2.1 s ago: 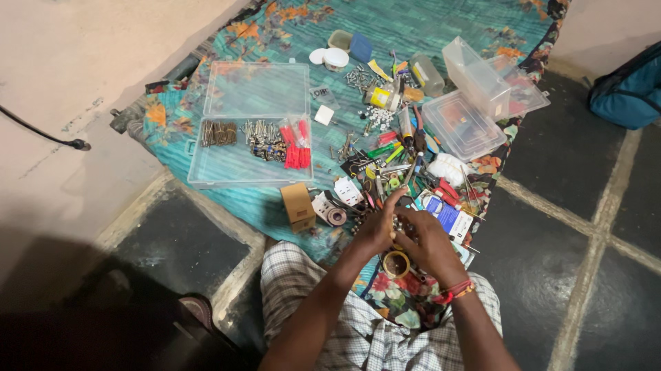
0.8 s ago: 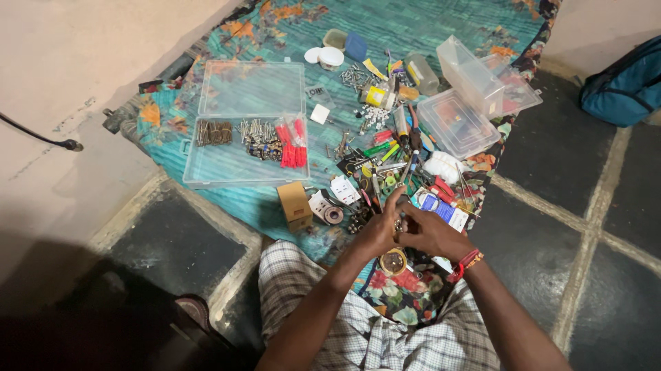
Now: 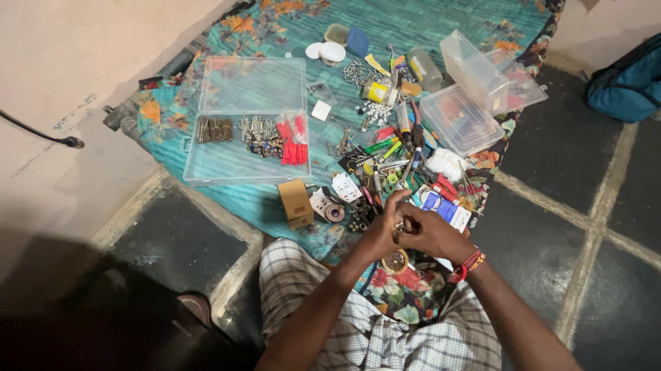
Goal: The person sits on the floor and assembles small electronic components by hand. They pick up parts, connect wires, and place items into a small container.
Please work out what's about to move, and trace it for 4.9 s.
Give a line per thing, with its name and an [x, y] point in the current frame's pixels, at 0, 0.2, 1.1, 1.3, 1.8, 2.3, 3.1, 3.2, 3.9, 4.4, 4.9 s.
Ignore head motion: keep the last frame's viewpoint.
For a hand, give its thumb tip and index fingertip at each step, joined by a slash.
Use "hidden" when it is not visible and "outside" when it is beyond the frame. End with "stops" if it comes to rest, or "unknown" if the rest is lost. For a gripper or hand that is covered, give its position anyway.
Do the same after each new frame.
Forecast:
left hand: [416, 239]/[405, 190] [418, 238]/[404, 190] [419, 240]/[409, 192] [414, 236]/[404, 190] [414, 235]/[407, 186] [424, 249]/[414, 190] [415, 224]/[418, 218] [416, 230]/[417, 216] [407, 222]/[405, 221] [398, 210]/[397, 221] [402, 211]/[400, 228]
right hand: [397, 238]/[400, 223] [397, 242]/[397, 221] [398, 235]/[402, 222] [395, 233]/[398, 218] [403, 238]/[403, 221] [405, 234]/[401, 223] [430, 220]/[427, 218] [436, 219]/[433, 215] [421, 240]/[413, 239] [408, 240]/[409, 216] [406, 235]/[409, 216]

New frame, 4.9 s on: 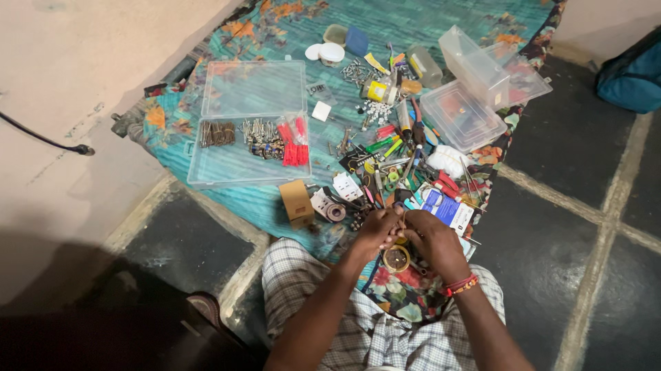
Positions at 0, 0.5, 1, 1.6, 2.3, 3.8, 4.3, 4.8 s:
left hand: [401, 209]/[400, 225] [409, 221]/[410, 206] [411, 236]/[412, 214] [413, 238]/[412, 212] [415, 241]/[420, 217] [409, 216]/[415, 220] [414, 239]/[411, 198] [417, 245]/[412, 209]
right hand: [403, 232]/[406, 213] [399, 233]/[398, 220] [395, 240]/[395, 216] [399, 239]/[398, 224] [395, 247]/[396, 227] [403, 233]/[401, 223] [396, 245]/[396, 222] [401, 250]/[397, 225]

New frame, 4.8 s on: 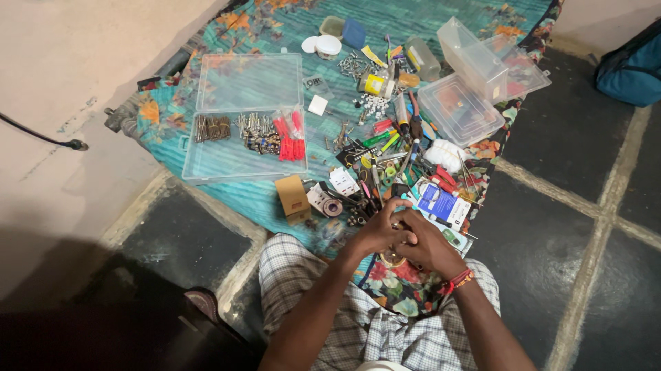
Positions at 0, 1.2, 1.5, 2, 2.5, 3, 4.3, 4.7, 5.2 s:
handful of small metal screws and nuts: hidden [398, 228] [399, 231] [397, 225] [395, 220] [393, 223] [383, 213] stops
left hand: [414, 241]/[409, 204] [386, 197]/[407, 206] [403, 205]/[409, 214] [408, 215]/[415, 198] [395, 197]/[405, 194] [387, 202]/[396, 222] [372, 198]/[383, 204] [372, 196]/[384, 199] [376, 198]/[387, 192]
right hand: [398, 246]/[394, 222] [393, 239]/[396, 221] [394, 240]/[395, 208] [394, 234]/[398, 209] [397, 234]/[406, 212] [409, 232]/[410, 226] [413, 225]/[404, 208] [408, 222]/[400, 204] [395, 224]/[400, 200]

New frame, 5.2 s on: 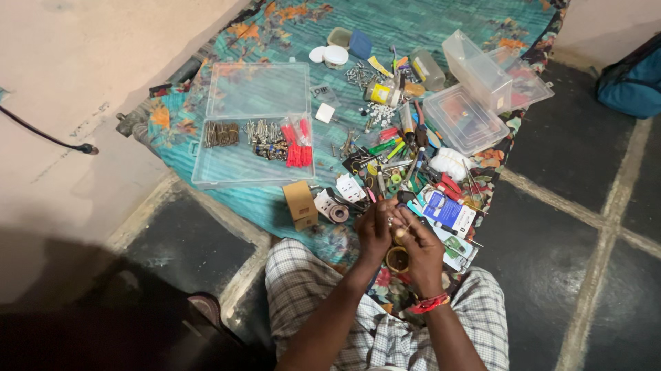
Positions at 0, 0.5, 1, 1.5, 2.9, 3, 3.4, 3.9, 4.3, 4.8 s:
handful of small metal screws and nuts: [391, 221] [396, 225] hidden hidden [401, 227] [401, 228] [400, 227] [399, 232] hidden hidden
left hand: [380, 206]/[391, 200] [394, 204]/[405, 198] [394, 206]/[395, 180] [396, 212]/[392, 185] [394, 211]/[409, 190] [396, 210]/[411, 192] [390, 202]/[413, 193] [396, 213]/[412, 198] [396, 219]/[413, 201] [402, 227]/[417, 198]
right hand: [399, 231]/[404, 208] [397, 233]/[400, 208] [396, 237]/[401, 218] [394, 238]/[403, 228] [395, 239]/[399, 218] [396, 238]/[401, 217] [398, 239]/[403, 218] [393, 244]/[402, 224] [395, 244]/[402, 226] [397, 241]/[406, 225]

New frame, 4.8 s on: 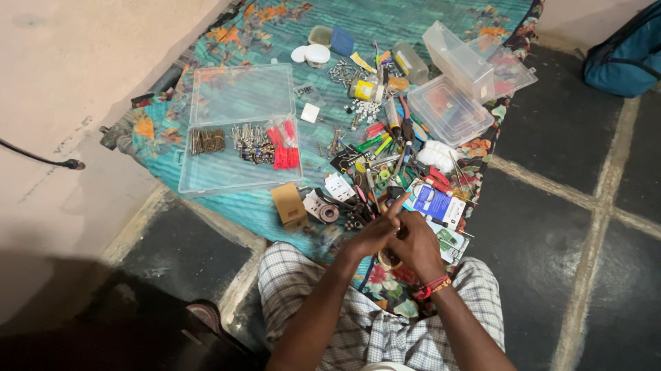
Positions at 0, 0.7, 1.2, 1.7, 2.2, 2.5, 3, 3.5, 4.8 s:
handful of small metal screws and nuts: hidden hidden hidden [397, 222] [399, 216] [392, 214] [391, 206] [408, 212] [411, 219]
left hand: [392, 223]/[406, 192] [394, 208]/[403, 192] [399, 217]/[409, 208] [398, 220]/[405, 207] [399, 224]/[398, 199] [398, 222]/[394, 191] [389, 223]/[388, 187] [412, 218]/[407, 191] [416, 224]/[416, 195]
right hand: [389, 236]/[396, 220] [389, 235]/[398, 218] [394, 233]/[400, 215] [393, 231]/[396, 215] [393, 234]/[408, 209] [404, 213]/[403, 206] [386, 214]/[393, 205] [418, 217]/[421, 210] [421, 222]/[422, 214]

